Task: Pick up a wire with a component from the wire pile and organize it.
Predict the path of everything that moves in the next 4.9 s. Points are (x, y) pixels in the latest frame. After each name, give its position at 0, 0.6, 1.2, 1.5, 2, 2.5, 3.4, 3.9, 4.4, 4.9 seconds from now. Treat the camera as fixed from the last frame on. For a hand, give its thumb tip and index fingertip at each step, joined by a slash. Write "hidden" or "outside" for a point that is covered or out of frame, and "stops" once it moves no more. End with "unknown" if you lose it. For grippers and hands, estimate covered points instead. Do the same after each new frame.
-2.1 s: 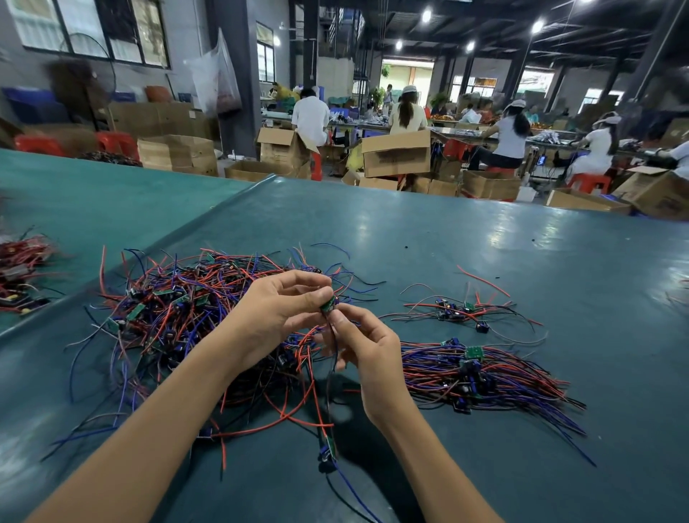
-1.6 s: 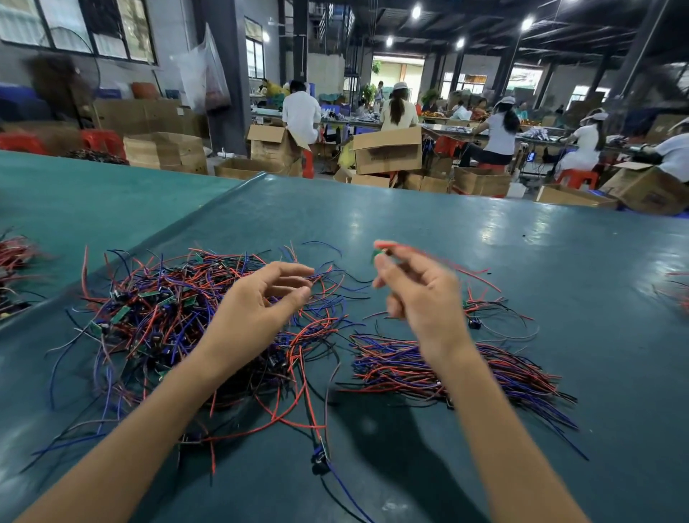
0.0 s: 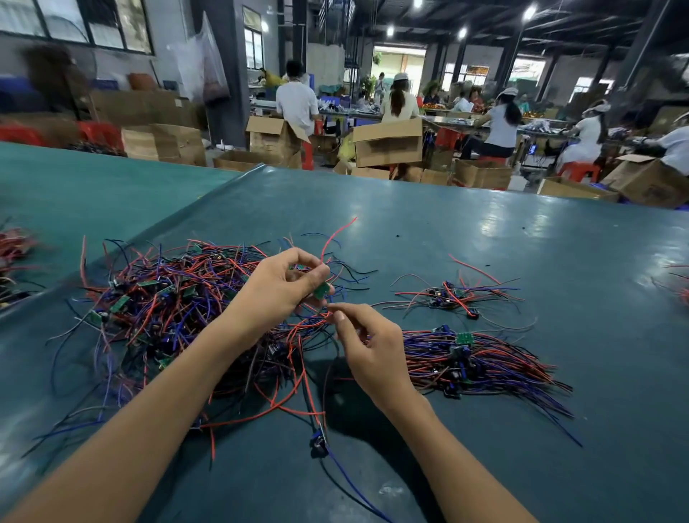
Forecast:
wire with small green circuit board: (321, 290) (348, 298) (341, 319) (337, 319) (346, 332) (326, 343) (349, 324) (347, 329) (341, 316) (302, 263)
left hand: (327, 270)/(322, 273) (355, 313)/(355, 292) (348, 301)/(345, 303) (343, 295)/(333, 306) (354, 300)/(357, 307) (334, 276)/(328, 286) (346, 262)/(352, 302) (355, 320)/(361, 314) (338, 303)/(340, 300) (306, 258)/(299, 260)
right hand: (339, 315)/(329, 308) (352, 297)/(339, 309) (342, 314)/(327, 323) (335, 314)/(322, 330) (341, 316)/(327, 327) (328, 321)/(312, 337) (347, 304)/(329, 320) (341, 296)/(318, 310) (340, 294)/(319, 314) (332, 302)/(332, 333)

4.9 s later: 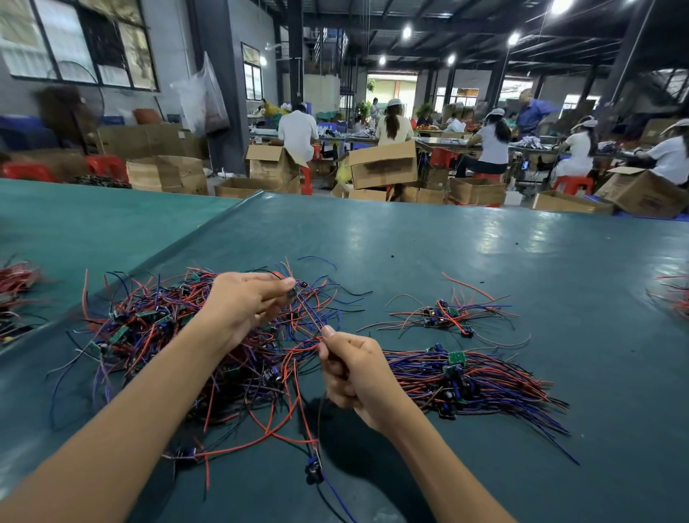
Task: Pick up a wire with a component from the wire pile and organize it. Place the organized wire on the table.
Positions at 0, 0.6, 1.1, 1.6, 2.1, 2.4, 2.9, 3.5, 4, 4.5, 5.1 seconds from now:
wire with small green circuit board: (295, 289) (293, 283) (325, 306) (343, 328) (415, 309) (473, 346) (437, 351) hidden hidden hidden hidden
wire with small green circuit board: hidden hidden hidden hidden hidden hidden hidden hidden (303, 295) (316, 383) (327, 354)
left hand: (298, 284)/(292, 286) (290, 277)/(299, 268) (322, 305)/(337, 281) (349, 338)/(346, 299) (368, 332)/(364, 341) (392, 354)/(383, 362) (316, 311)/(319, 300) (271, 324)/(267, 318) (303, 291)/(304, 285) (386, 319)/(388, 297) (328, 337)/(333, 321)
right hand: (324, 327)/(324, 357) (363, 316)/(343, 379) (361, 314)/(325, 348) (343, 316)/(336, 332) (459, 289)/(452, 293) (532, 337)/(531, 339) (549, 344)/(574, 344) (313, 379)/(305, 362) (316, 377)/(308, 368) (326, 351)/(322, 357) (344, 336)/(335, 343)

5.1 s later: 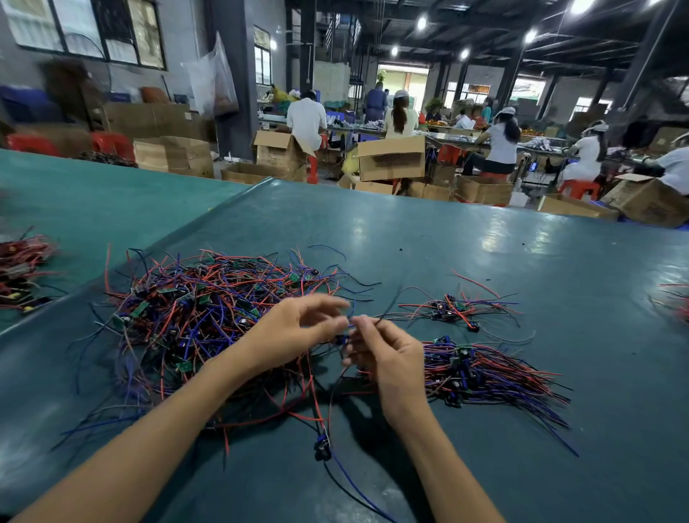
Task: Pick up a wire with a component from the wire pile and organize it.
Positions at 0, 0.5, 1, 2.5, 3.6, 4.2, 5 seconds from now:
wire with small green circuit board: (342, 339) (367, 308) (352, 317) (359, 336) (362, 352) (336, 292) (349, 317)
left hand: (344, 322)/(349, 308) (354, 321)/(359, 316) (340, 322)/(353, 314) (369, 321)/(369, 338) (371, 349)/(369, 364) (337, 289)/(341, 297) (347, 318)/(351, 320)
right hand: (359, 322)/(351, 328) (367, 323)/(364, 312) (360, 329)/(354, 324) (358, 324)/(348, 324) (417, 291)/(410, 296) (362, 323)/(346, 329) (349, 308)/(348, 321)

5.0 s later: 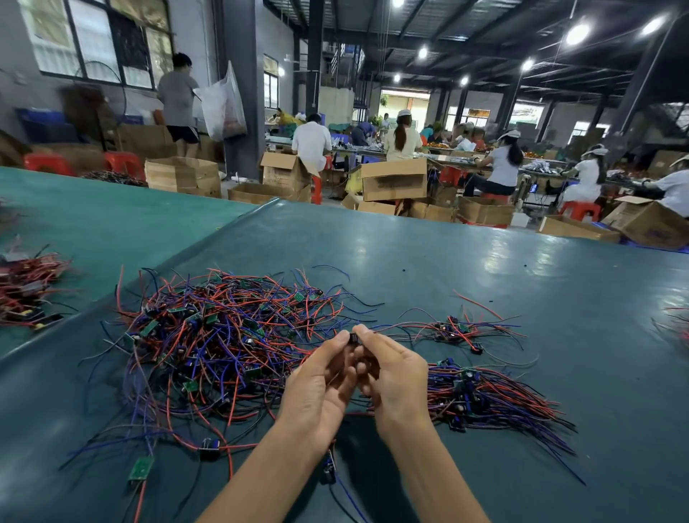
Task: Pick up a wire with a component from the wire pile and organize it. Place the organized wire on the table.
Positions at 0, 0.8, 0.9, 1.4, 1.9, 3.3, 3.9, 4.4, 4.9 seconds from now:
wire with small green circuit board: (353, 339) (318, 345) (328, 343) (352, 357) (344, 347) (482, 366) (475, 376) stops
left hand: (352, 340)/(355, 342) (313, 347)/(318, 347) (324, 348)/(327, 343) (352, 367)/(352, 341) (342, 354)/(341, 350) (406, 355)/(401, 367) (319, 293)/(322, 293) (264, 323)/(266, 323) (300, 251)/(296, 255)
right hand: (353, 329)/(352, 342) (448, 345)/(440, 345) (423, 353)/(417, 353) (374, 375)/(374, 357) (364, 378)/(366, 361) (509, 362)/(508, 364) (409, 338)/(406, 333) (347, 393)/(342, 378) (346, 394)/(340, 379)

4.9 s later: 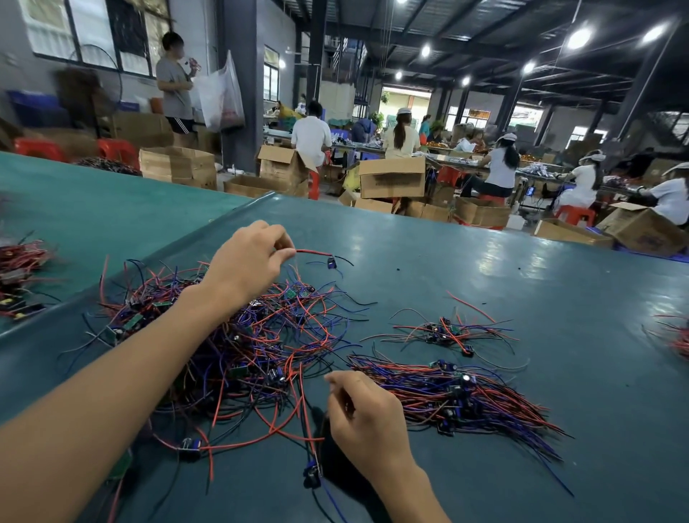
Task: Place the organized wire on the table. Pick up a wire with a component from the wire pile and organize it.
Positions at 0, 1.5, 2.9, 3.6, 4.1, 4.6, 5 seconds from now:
wire with small green circuit board: (332, 262) (327, 354) (438, 330) (437, 329) hidden hidden hidden
wire with small green circuit board: hidden hidden hidden hidden (289, 325) (355, 259) (391, 265)
left hand: (292, 247)/(287, 251) (338, 316)/(355, 327) (335, 333)/(357, 354) unknown
right hand: (334, 394)/(329, 379) (345, 360)/(332, 376) (452, 303)/(449, 301) (277, 380)/(278, 362) (287, 330)/(286, 318) (358, 256)/(351, 258) (386, 266)/(375, 256)

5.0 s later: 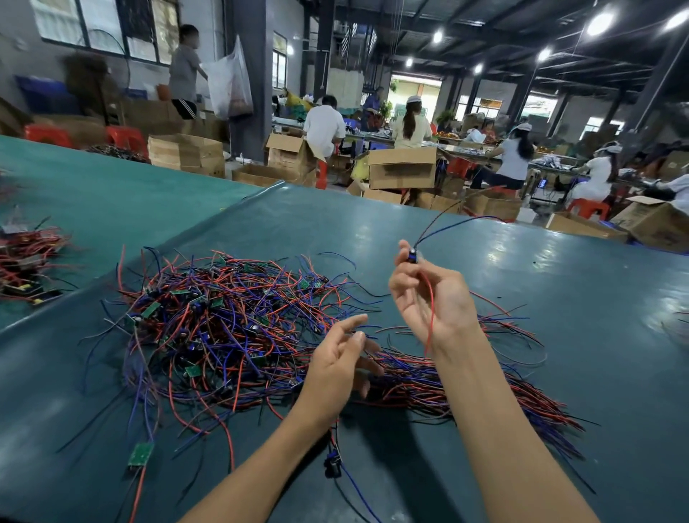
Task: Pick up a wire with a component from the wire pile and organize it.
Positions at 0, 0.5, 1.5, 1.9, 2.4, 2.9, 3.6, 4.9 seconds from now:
wire with small green circuit board: (412, 256) (373, 354) (372, 368) (374, 372) (373, 382) (409, 343) (364, 326) (373, 337)
left hand: (360, 334)/(369, 321) (375, 337)/(382, 340) (378, 341)/(373, 351) (371, 334)/(360, 353) (355, 297)/(342, 314) (412, 345)/(408, 366) (363, 317)/(384, 325) (371, 328)/(382, 326)
right hand: (407, 257)/(397, 246) (370, 342)/(360, 349) (369, 360)/(368, 375) (370, 365)/(365, 387) (369, 372)/(364, 393) (413, 332)/(395, 326) (386, 338)/(371, 349) (369, 352)/(359, 371)

